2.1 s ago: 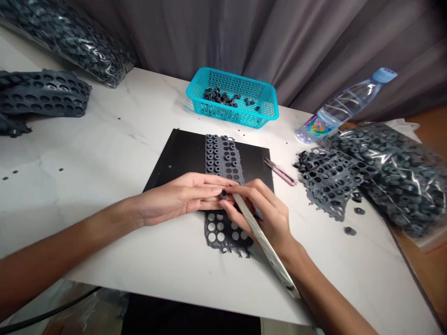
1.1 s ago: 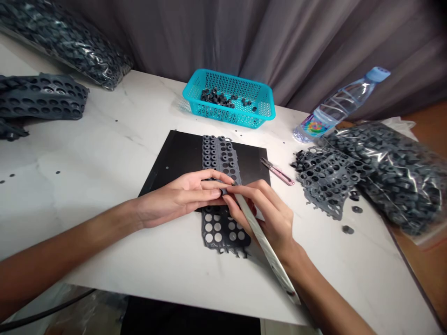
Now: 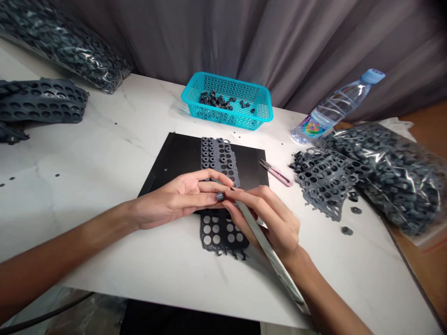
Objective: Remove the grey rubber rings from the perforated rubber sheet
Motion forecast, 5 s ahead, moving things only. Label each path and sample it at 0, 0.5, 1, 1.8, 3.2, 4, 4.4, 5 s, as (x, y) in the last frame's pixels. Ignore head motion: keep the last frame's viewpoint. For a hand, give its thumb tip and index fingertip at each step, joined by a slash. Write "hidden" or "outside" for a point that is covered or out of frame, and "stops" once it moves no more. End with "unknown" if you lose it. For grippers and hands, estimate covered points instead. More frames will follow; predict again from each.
white craft knife: (272, 255) (255, 211) (261, 212) (256, 218) (263, 205) (263, 207) stops
left hand: (220, 197)/(233, 186) (222, 194)/(230, 191) (224, 197)/(223, 186) (231, 105)/(229, 101) (215, 193)/(213, 192) (215, 194)/(212, 193) (216, 194)/(213, 197) (218, 193)/(218, 195)
right hand: (231, 204)/(227, 192) (248, 183)/(243, 171) (244, 183)/(238, 175) (239, 187)/(231, 182) (228, 196)/(227, 199) (230, 200)/(229, 201) (229, 201)/(230, 203) (229, 198)/(230, 200)

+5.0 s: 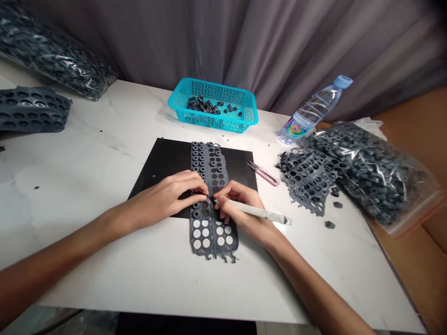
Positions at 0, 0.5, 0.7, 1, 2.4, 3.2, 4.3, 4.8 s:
white craft knife: (252, 210) (251, 208) (250, 208) (250, 209) (251, 202) (248, 201) stops
grey rubber ring: hidden hidden (208, 199) (208, 199) (195, 173) hidden hidden hidden
left hand: (207, 197)/(208, 198) (206, 198)/(209, 200) (207, 198)/(208, 200) (208, 199)/(207, 201) (197, 164)/(190, 174) (206, 146)/(203, 150) (204, 191)/(205, 190) (204, 191)/(203, 191)
right hand: (218, 201)/(220, 202) (218, 201)/(218, 202) (218, 201)/(218, 203) (218, 201)/(217, 203) (215, 195)/(216, 194) stops

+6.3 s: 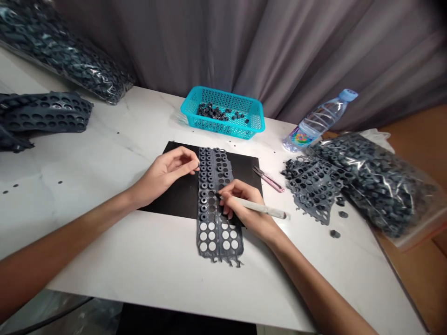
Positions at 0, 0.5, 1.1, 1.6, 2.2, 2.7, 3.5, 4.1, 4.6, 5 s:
white craft knife: (256, 207) (259, 205) (262, 206) (257, 202) (257, 202) (254, 206) (261, 205) (258, 197) stops
perforated grey rubber sheet: (217, 197) (217, 197) (218, 206) stops
grey rubber ring: (197, 167) (204, 175) (195, 180) hidden hidden hidden (192, 178) hidden hidden hidden
grey rubber ring: hidden hidden (214, 192) (214, 192) (214, 192) (209, 187) (200, 178) (202, 179) stops
left hand: (199, 159)/(197, 160) (204, 170)/(209, 172) (206, 162)/(209, 180) (214, 192)/(213, 191) (210, 195)/(213, 192) (215, 196)/(218, 200) (200, 173)/(206, 173) (211, 170)/(214, 179) (218, 181)/(215, 185) (218, 185)/(215, 187)

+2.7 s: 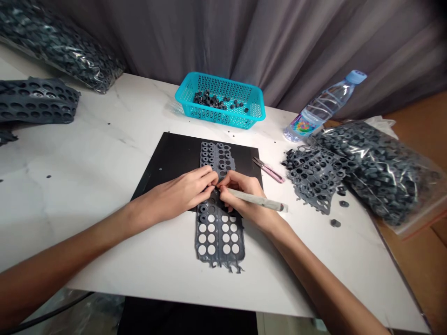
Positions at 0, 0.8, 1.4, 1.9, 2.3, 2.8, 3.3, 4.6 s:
white craft knife: (253, 198) (261, 197) (257, 188) (256, 188) (255, 188) (252, 191) (259, 189) (260, 190)
grey rubber ring: hidden (188, 171) hidden hidden hidden hidden (188, 168) (195, 192)
grey rubber ring: (206, 180) (197, 170) (199, 171) (200, 172) (201, 173) (197, 170) (192, 166) (205, 187)
grey rubber ring: hidden (212, 180) (212, 180) hidden hidden hidden (196, 162) (212, 184)
left hand: (213, 189)/(216, 193) (197, 165)/(203, 165) (208, 161)/(211, 171) (216, 173)/(212, 178) (216, 177)/(212, 179) (212, 172)/(211, 179) (197, 155)/(196, 158) (214, 177)/(223, 187)
right hand: (221, 192)/(223, 193) (224, 190)/(227, 188) (223, 184)/(225, 181) (223, 184)/(224, 182) (223, 184)/(224, 182) (220, 185)/(225, 189) (225, 177)/(227, 178) (224, 175)/(226, 181)

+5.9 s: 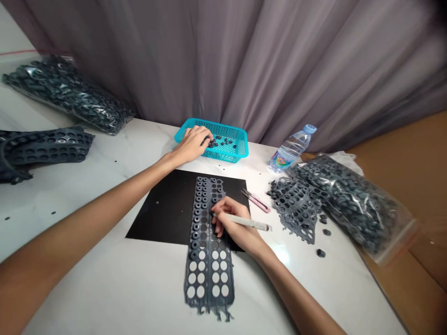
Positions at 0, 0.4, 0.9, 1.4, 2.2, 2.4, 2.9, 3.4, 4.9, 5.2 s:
white craft knife: (243, 221) (243, 218) (245, 227) (242, 227) (242, 227) (241, 228) (243, 231) (243, 229) (238, 243) (247, 236)
perforated grey rubber sheet: (210, 237) (208, 237) (207, 250) stops
grey rubber ring: hidden hidden hidden (203, 219) (203, 219) hidden hidden hidden hidden (191, 184)
left hand: (210, 143)/(212, 145) (203, 212)/(206, 208) (201, 221)/(204, 220) (202, 220)/(202, 219) (201, 220)/(202, 219) (204, 220)/(204, 219) (204, 212)/(203, 217) (203, 220)/(206, 220) (198, 211)/(204, 218) (188, 179)/(187, 180)
right hand: (215, 213)/(215, 212) (214, 212)/(215, 211) (212, 216)/(215, 217) (212, 223)/(212, 222) (213, 223)/(213, 222) (212, 224)/(213, 224) (212, 223)/(213, 225) (213, 225)/(212, 224) (208, 226)/(212, 233) (213, 217)/(214, 222)

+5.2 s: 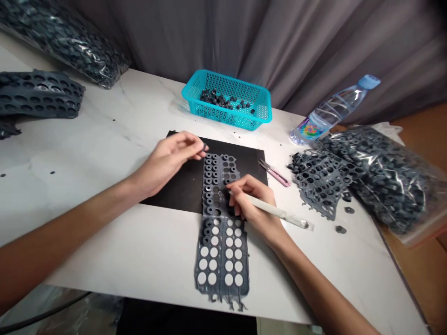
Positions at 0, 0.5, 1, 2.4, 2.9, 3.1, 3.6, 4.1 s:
white craft knife: (270, 208) (270, 205) (269, 205) (262, 202) (260, 198) (259, 198) (258, 199) (253, 208)
grey rubber ring: (206, 148) (223, 178) (225, 183) hidden hidden hidden hidden hidden
left hand: (203, 141)/(201, 143) (219, 173)/(231, 174) (225, 177)/(238, 179) (217, 179)/(221, 178) (218, 180)/(218, 185) (218, 180)/(218, 184) (217, 180)/(217, 184) (185, 124)/(182, 129)

